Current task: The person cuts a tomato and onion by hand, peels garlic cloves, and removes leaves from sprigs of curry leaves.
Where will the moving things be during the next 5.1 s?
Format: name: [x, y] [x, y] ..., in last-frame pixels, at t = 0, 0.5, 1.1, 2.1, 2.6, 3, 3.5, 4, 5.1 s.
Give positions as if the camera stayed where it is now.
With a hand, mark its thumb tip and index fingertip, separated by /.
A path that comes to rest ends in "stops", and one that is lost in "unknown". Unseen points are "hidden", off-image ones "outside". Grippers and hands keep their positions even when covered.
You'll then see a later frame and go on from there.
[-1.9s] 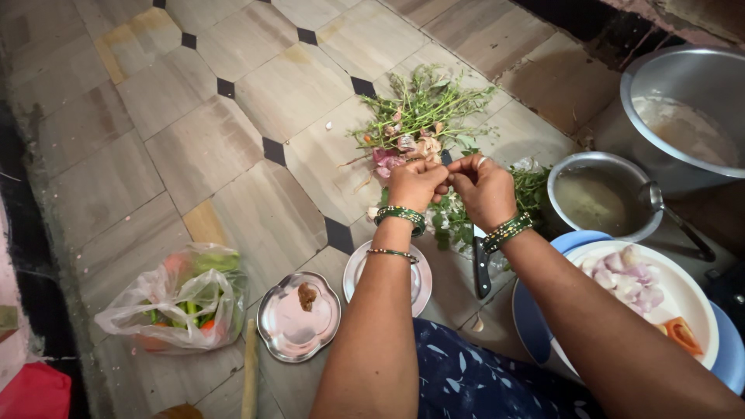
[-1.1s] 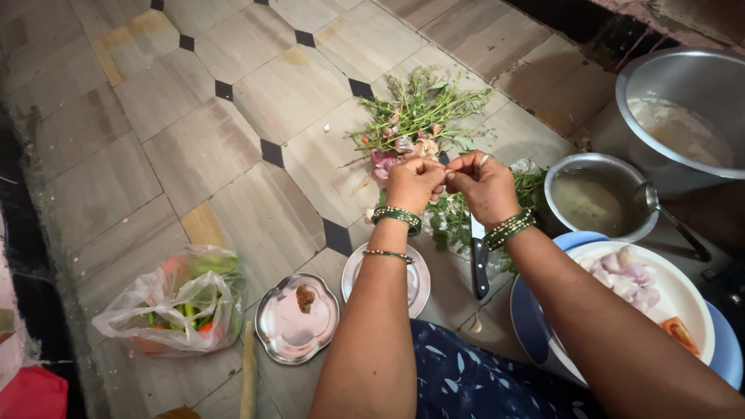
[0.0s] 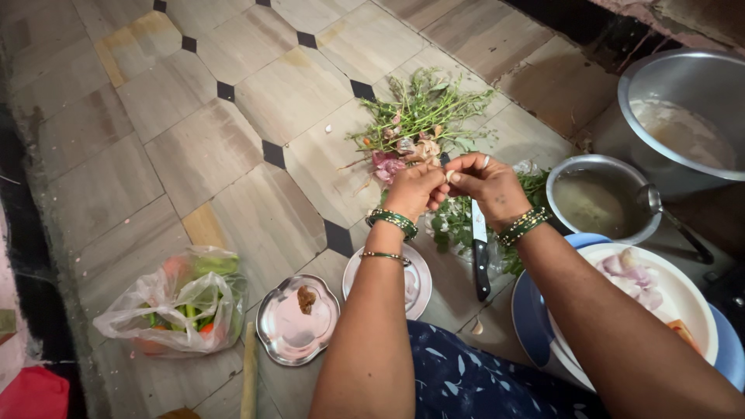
left hand: [441, 173]/[444, 180] [441, 170]/[439, 176] [439, 175]/[438, 180] [439, 173]/[438, 182] [425, 165]/[425, 170] [447, 178]/[446, 176] [419, 172]/[417, 173] [414, 175]/[412, 175] [412, 169]/[409, 170]
right hand: [455, 175]/[451, 168] [460, 173]/[461, 165] [455, 181]/[456, 174] [449, 181]/[452, 171] [460, 172]/[463, 164] [448, 185]/[452, 174] [444, 228]/[449, 231] [439, 275]/[441, 273] [435, 268]/[438, 271]

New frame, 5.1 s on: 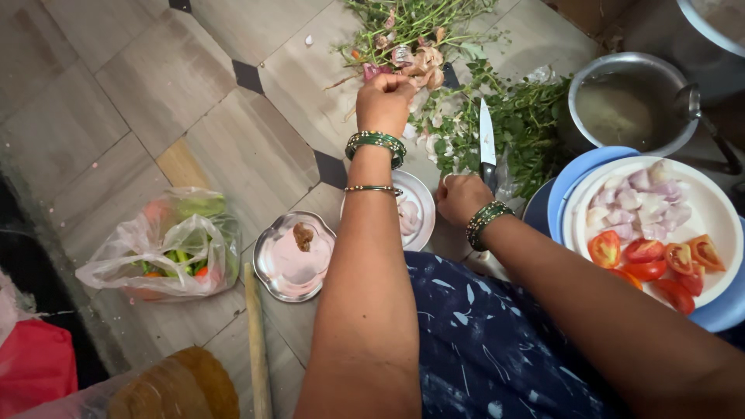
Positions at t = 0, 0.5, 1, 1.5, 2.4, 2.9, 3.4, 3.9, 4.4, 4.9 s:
partial garlic bulb with stalk: [371, 146] [371, 146] [371, 146] [371, 146] [371, 146] [379, 146] [382, 116] [542, 137] [569, 144] outside
left hand: [413, 83]/[410, 85] [413, 85]/[410, 86] [405, 85]/[400, 84] [399, 81]/[395, 84] [349, 111]/[347, 112] [369, 145]/[370, 137] [380, 113]/[374, 121] [519, 129]/[528, 133] [574, 153]/[577, 130] [546, 183]/[535, 180]
right hand: [442, 194]/[445, 197] [439, 198]/[445, 199] [441, 200]/[445, 200] [441, 200]/[444, 199] [466, 204]/[454, 197] [481, 251]/[485, 238] [480, 208]/[480, 196] [546, 145]/[563, 129] [582, 136]/[564, 121] outside

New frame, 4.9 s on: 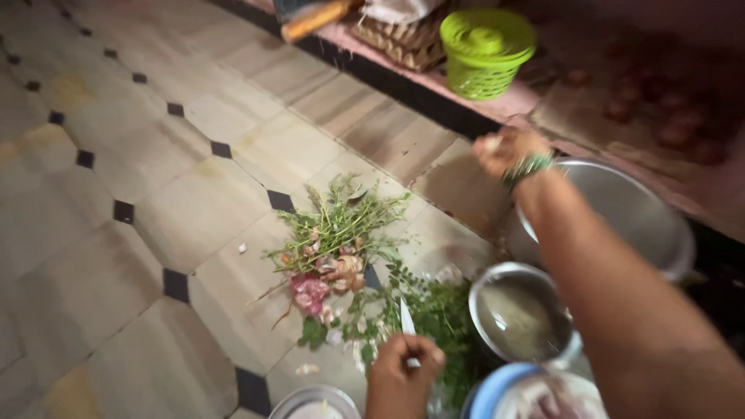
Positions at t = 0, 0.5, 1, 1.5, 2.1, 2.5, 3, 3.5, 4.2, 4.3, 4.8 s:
partial garlic bulb with stalk: [492, 143] [494, 40] [466, 79] stops
left hand: [437, 353]/[430, 351] [426, 358]/[417, 360] [438, 315]/[428, 321] [415, 251]/[411, 244] [319, 355]/[311, 333] [342, 400]/[323, 370] [360, 335]/[350, 315] [429, 289]/[430, 272] [415, 301]/[416, 280] [414, 301]/[412, 278] [432, 292]/[419, 276]
right hand: [516, 133]/[502, 136] [510, 42]/[499, 44] [486, 84]/[488, 85] [506, 171]/[507, 163] [579, 410]/[573, 375] outside/[597, 414] outside outside/[654, 409] outside/[619, 406] outside/[624, 410] [583, 324]/[585, 305]

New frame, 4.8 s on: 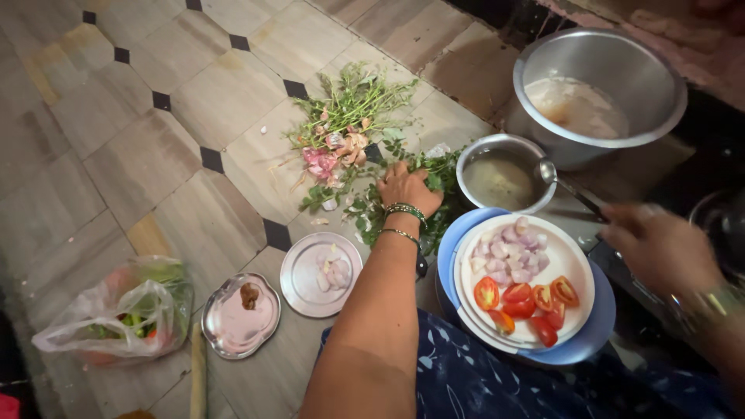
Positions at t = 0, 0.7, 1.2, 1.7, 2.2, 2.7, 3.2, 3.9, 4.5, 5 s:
sprig of curry leaves: hidden [442, 170] [441, 150] [423, 144] [409, 153] [421, 163] [437, 203] [385, 295] [397, 260] [360, 232]
steel ladle with black handle: [568, 187] [553, 173] [554, 177] [549, 177] [571, 196] stops
left hand: [438, 193]/[425, 175] [441, 189]/[441, 186] [435, 171]/[428, 167] [394, 162]/[400, 167] [385, 174]/[388, 172] [386, 166]/[399, 169] [368, 139]/[357, 117] [372, 225]/[370, 233] [338, 210]/[336, 224] [298, 188]/[293, 201]
right hand: [609, 236]/[616, 214] [544, 196]/[553, 182] [543, 196]/[554, 184] [543, 193]/[567, 177] [416, 183]/[423, 162] [431, 155]/[435, 143] [460, 180]/[460, 174] [402, 264]/[398, 253] [427, 257]/[421, 262] [452, 271]/[454, 276]

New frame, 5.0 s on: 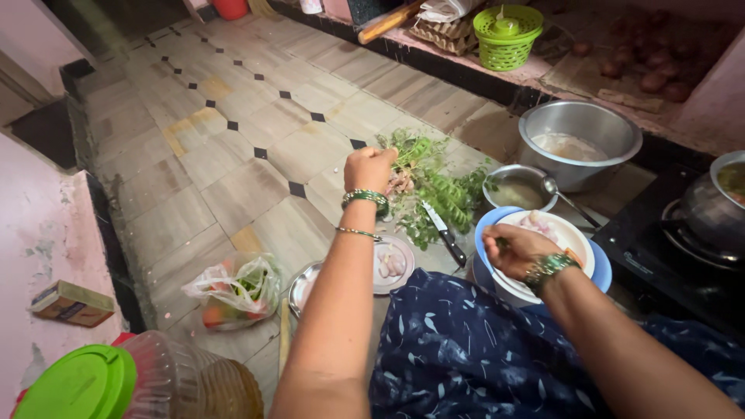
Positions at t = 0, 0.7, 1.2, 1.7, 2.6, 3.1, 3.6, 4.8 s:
sprig of curry leaves: [428, 184] [453, 227] [451, 240] [451, 247] [429, 207] [436, 230] [441, 236] [385, 216]
handful of plucked curry leaves: [502, 242] [484, 212] [478, 215] [480, 221] [493, 225] [459, 225] hidden [428, 244]
left hand: [394, 153]/[388, 165] [459, 177]/[454, 183] [467, 180]/[460, 178] [465, 184]/[459, 182] [416, 154]/[412, 155] [447, 175]/[436, 174] [449, 181]/[436, 181] [332, 184]/[329, 188]
right hand: [487, 229]/[488, 233] [479, 195]/[475, 199] [473, 196]/[464, 201] [463, 200]/[461, 201] [479, 209]/[481, 207] [447, 205]/[446, 213] [443, 205]/[440, 209] [417, 231]/[418, 232]

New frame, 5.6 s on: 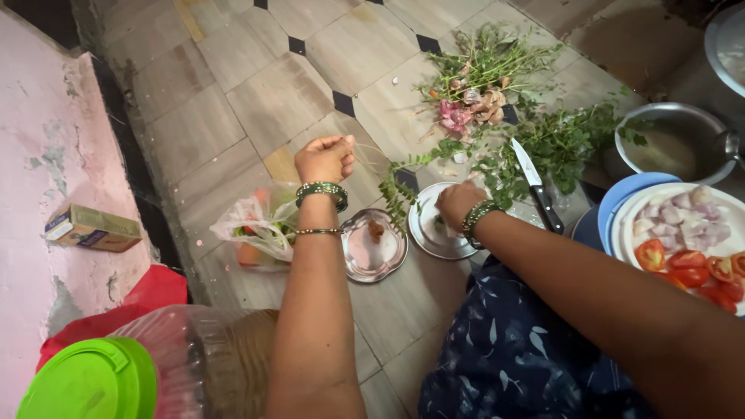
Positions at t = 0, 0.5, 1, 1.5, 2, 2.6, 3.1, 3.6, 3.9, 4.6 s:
sprig of curry leaves: [410, 177] [415, 179] [431, 182] [436, 171] [417, 156] [392, 177] [395, 188] [412, 237] [431, 250] [432, 256]
left hand: [351, 138]/[344, 142] [355, 136]/[351, 139] [377, 138]/[374, 141] [375, 133]/[372, 138] [358, 137]/[351, 142] [346, 155]/[339, 159] [356, 161]/[348, 166] [386, 194]/[388, 190] [430, 217]/[434, 208] [429, 212]/[431, 209]
right hand: [442, 208]/[445, 205] [437, 176]/[423, 172] [416, 190]/[400, 184] [422, 198]/[419, 197] [419, 201]/[421, 214] [450, 210]/[453, 207] [447, 203]/[448, 202] [464, 202]/[456, 198] [464, 211]/[449, 201] [460, 217]/[451, 201]

